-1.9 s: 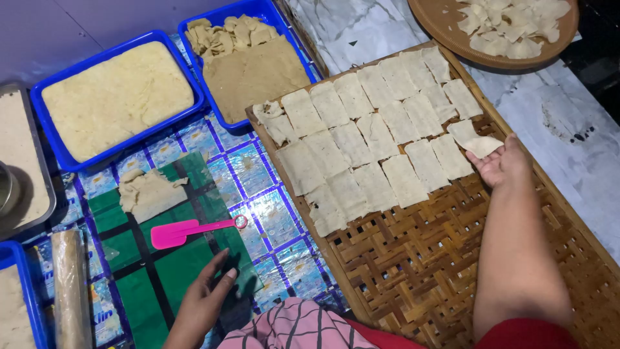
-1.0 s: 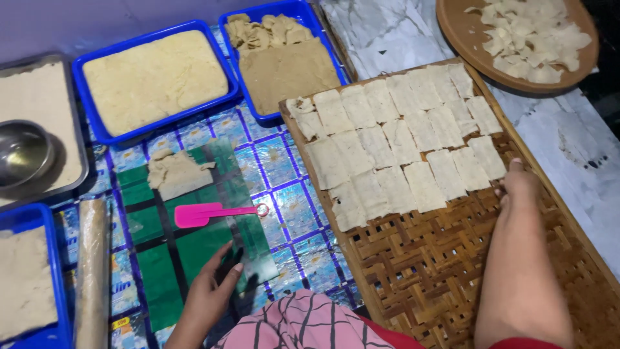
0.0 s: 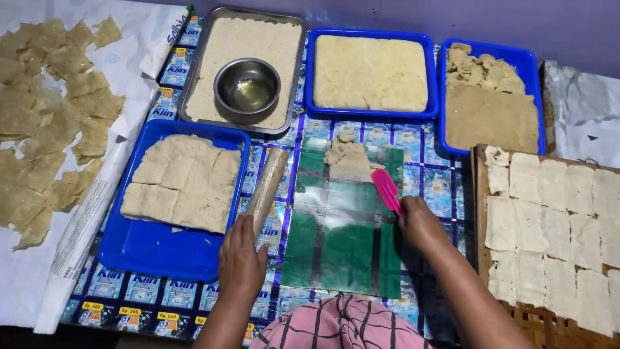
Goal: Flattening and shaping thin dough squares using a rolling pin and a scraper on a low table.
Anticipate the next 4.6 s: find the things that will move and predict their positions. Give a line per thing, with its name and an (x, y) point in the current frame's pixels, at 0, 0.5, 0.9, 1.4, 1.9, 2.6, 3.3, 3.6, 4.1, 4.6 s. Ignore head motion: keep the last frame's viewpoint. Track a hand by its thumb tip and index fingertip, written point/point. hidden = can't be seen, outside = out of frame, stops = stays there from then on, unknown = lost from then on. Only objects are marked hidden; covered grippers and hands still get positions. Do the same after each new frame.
pink plastic spatula: (392, 200) (400, 161) (353, 141) (416, 189) (423, 186) (423, 186) (423, 186) (423, 186) (414, 206) (396, 225)
plastic-wrapped wooden rolling pin: (260, 206) (259, 200) (261, 200) (291, 205) (337, 170) (340, 162) (342, 169) (338, 179) (304, 164) (290, 209)
left hand: (263, 248)/(249, 218) (259, 244)/(246, 213) (260, 243)/(245, 212) (271, 245)/(265, 210) (336, 171)/(334, 148) (328, 178)/(334, 149) (326, 149)/(321, 128) (324, 196)/(324, 167) (300, 216)/(290, 202) (287, 241)/(286, 229)
right hand: (403, 216)/(401, 205) (409, 162)/(421, 166) (362, 146)/(360, 145) (426, 211)/(421, 188) (380, 160)/(382, 149) (389, 150)/(395, 158) (381, 155)/(386, 137) (381, 163)/(390, 146) (426, 228)/(434, 217) (417, 244)/(408, 227)

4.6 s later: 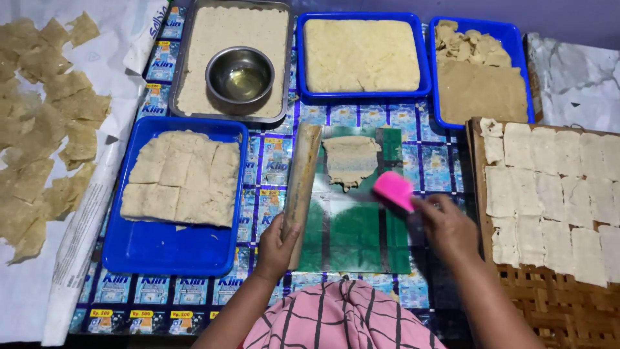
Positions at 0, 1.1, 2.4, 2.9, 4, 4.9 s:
pink plastic spatula: (407, 200) hidden (438, 129) stops
plastic-wrapped wooden rolling pin: (300, 194) (355, 168) (344, 155) (346, 155) (338, 172) (341, 155)
left hand: (299, 226)/(296, 215) (330, 186)/(334, 157) (329, 135)/(322, 117) (329, 123)/(322, 101) (315, 161)/(309, 137) (335, 164)/(330, 138)
right hand: (424, 220)/(414, 203) (415, 153)/(417, 134) (383, 140)/(390, 151) (391, 131)/(397, 119) (377, 156)/(378, 140) (382, 144)/(395, 151)

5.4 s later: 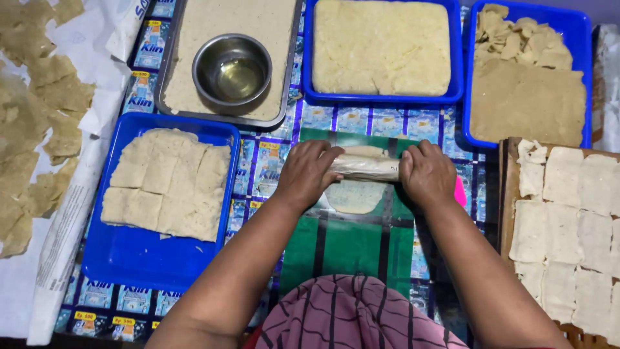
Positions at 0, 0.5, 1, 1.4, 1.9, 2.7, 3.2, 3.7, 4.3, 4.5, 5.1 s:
pink plastic spatula: (460, 194) (460, 194) (460, 194) (460, 194) (460, 194) (460, 194) (460, 194) (460, 194) (460, 194) (460, 194) (469, 206)
plastic-wrapped wooden rolling pin: (354, 168) (358, 179) (354, 195) (348, 203) (340, 201) (341, 188) (346, 181) (348, 164) (347, 184) (349, 197) (360, 244)
left hand: (340, 178)/(340, 151) (348, 151)/(343, 127) (341, 179)/(335, 151) (335, 199)/(329, 170) (322, 195)/(315, 167) (328, 170)/(322, 142) (333, 160)/(328, 131) (333, 127)/(324, 93) (327, 157)/(327, 126) (334, 187)/(334, 157) (322, 245)/(325, 223)
right hand: (403, 155)/(412, 163) (400, 151)/(409, 139) (399, 181)/(408, 157) (392, 197)/(406, 170) (384, 192)/(395, 166) (381, 173)/(397, 144) (384, 166)/(400, 140) (386, 131)/(400, 105) (389, 160)/(397, 142) (390, 186)/(402, 161) (467, 223)/(476, 205)

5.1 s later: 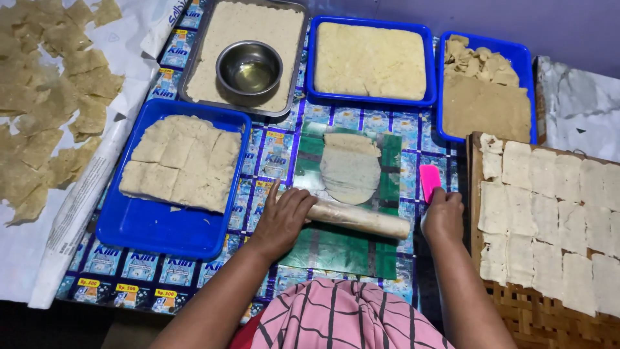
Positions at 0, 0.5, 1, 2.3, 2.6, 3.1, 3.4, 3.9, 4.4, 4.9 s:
pink plastic spatula: (431, 190) (425, 185) (405, 197) (400, 195) (378, 193) (394, 200) (391, 217) (366, 213) (351, 207) (402, 158)
plastic-wrapped wooden rolling pin: (344, 215) (316, 235) (316, 235) (316, 236) stops
small dough offcut: hidden hidden hidden hidden hidden (347, 200) (347, 200) (335, 202) (332, 203) (382, 137)
left hand: (311, 218)/(314, 197) (284, 240)/(287, 220) (290, 244)/(288, 221) stops
right hand: (431, 211)/(437, 195) (421, 188)/(434, 165) (407, 199)/(410, 199) (402, 201)/(405, 199) (378, 196)/(382, 194) (392, 203)/(403, 206) (390, 218)/(400, 226) (367, 218)/(377, 214) (346, 210)/(358, 215) (402, 165)/(404, 165)

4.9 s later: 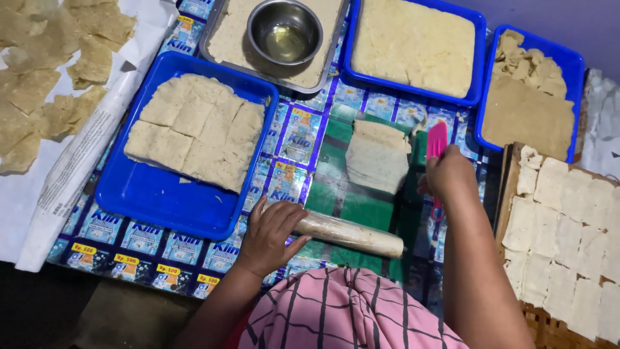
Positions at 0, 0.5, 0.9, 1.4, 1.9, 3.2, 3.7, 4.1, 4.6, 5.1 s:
pink plastic spatula: (437, 155) (404, 217) (404, 196) (417, 189) (419, 198) (411, 185) (371, 205) (357, 204) (361, 172) (350, 190)
plastic-wrapped wooden rolling pin: (335, 231) (333, 236) (333, 234) (330, 234) (330, 231) (335, 236) (325, 234) (318, 230) stops
right hand: (436, 162)/(436, 163) (403, 221)/(406, 225) (402, 199)/(406, 204) (419, 205)/(424, 189) (418, 213)/(415, 196) (419, 201)/(421, 186) (370, 219)/(376, 216) (356, 214)/(361, 214) (358, 183)/(365, 185) (363, 212)/(358, 191)

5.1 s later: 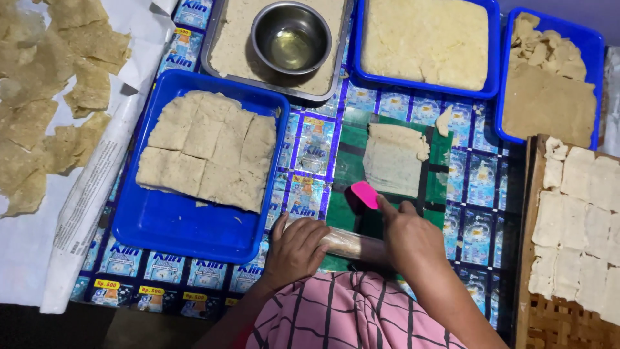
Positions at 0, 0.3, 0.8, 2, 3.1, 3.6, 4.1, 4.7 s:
pink plastic spatula: (373, 201) (375, 197) (409, 136) (360, 203) (418, 145) (470, 172) (451, 174) (434, 167)
plastic-wrapped wooden rolling pin: (349, 244) (350, 245) (361, 251) (350, 245) (358, 249) stops
right hand: (390, 225)/(381, 201) (391, 219)/(380, 195) (421, 154)/(412, 140) (383, 227)/(371, 195) (425, 152)/(421, 160) (479, 175)/(481, 172) (457, 178)/(462, 178) (440, 170)/(443, 169)

